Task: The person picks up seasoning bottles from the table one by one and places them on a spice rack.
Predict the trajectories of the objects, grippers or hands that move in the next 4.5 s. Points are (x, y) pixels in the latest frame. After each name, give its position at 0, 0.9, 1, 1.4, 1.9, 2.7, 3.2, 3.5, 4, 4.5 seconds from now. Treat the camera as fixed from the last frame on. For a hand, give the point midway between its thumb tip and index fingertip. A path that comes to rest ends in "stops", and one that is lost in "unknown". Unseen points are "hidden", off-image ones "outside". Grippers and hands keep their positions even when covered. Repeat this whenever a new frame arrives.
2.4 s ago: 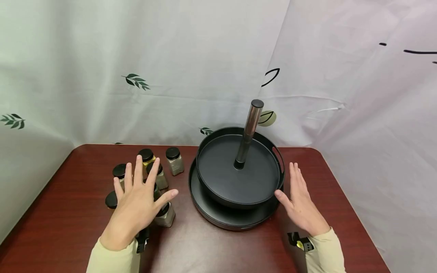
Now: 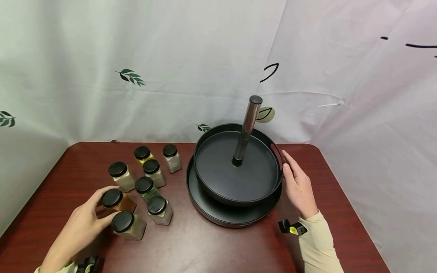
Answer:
orange spice jar with black lid: (119, 201) (118, 200) (117, 199) (112, 196) (104, 190) (112, 168) (129, 155) (137, 148) (149, 139) (161, 134)
left hand: (112, 203) (112, 203) (112, 202) (106, 198) (98, 191) (105, 169) (124, 155) (132, 147) (144, 139) (158, 133)

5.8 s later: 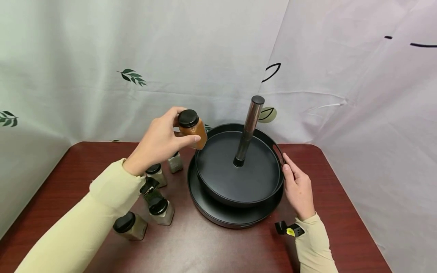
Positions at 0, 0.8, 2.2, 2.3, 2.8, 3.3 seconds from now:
orange spice jar with black lid: (193, 129) (206, 132) (209, 137) stops
left hand: (190, 126) (205, 128) (209, 133) (209, 133) (209, 132) (204, 127)

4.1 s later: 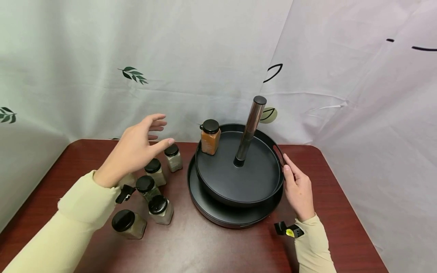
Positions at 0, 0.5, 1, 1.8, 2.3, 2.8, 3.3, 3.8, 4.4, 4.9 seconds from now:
left hand: (164, 128) (145, 142) (131, 163) (114, 206) (114, 222) (119, 227) (121, 226) stops

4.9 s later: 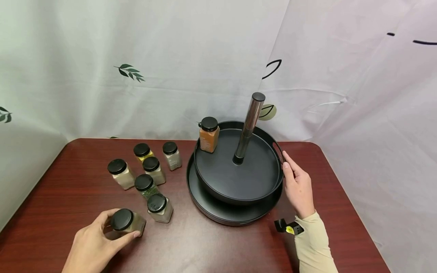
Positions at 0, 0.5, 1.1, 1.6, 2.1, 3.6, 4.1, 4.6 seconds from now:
olive-tan spice jar with black lid: (128, 222) (124, 221) (112, 215) (109, 203) (129, 185) (176, 153) (188, 148) (199, 147)
left hand: (123, 225) (119, 225) (107, 220) (107, 206) (126, 189) (175, 154) (188, 150) (199, 150)

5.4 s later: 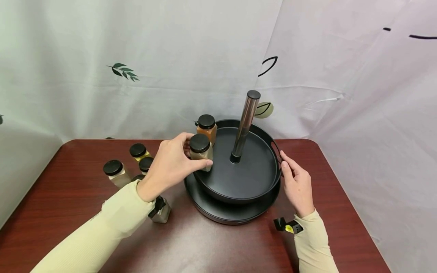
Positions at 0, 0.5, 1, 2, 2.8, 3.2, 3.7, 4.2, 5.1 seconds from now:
left hand: (201, 154) (201, 155) (201, 154) (182, 152) (156, 173) (148, 187) (147, 200) (149, 204) (154, 206)

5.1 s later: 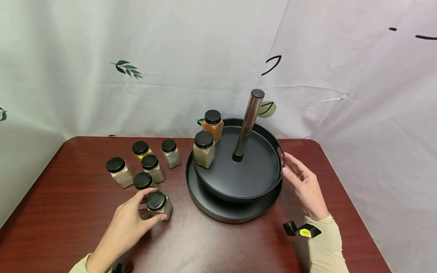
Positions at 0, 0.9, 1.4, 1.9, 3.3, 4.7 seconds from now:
gray spice jar with black lid: (160, 206) (159, 206) (159, 206) (159, 206) (161, 196) (173, 178)
left hand: (157, 204) (156, 205) (156, 206) (156, 206) (159, 196) (173, 179)

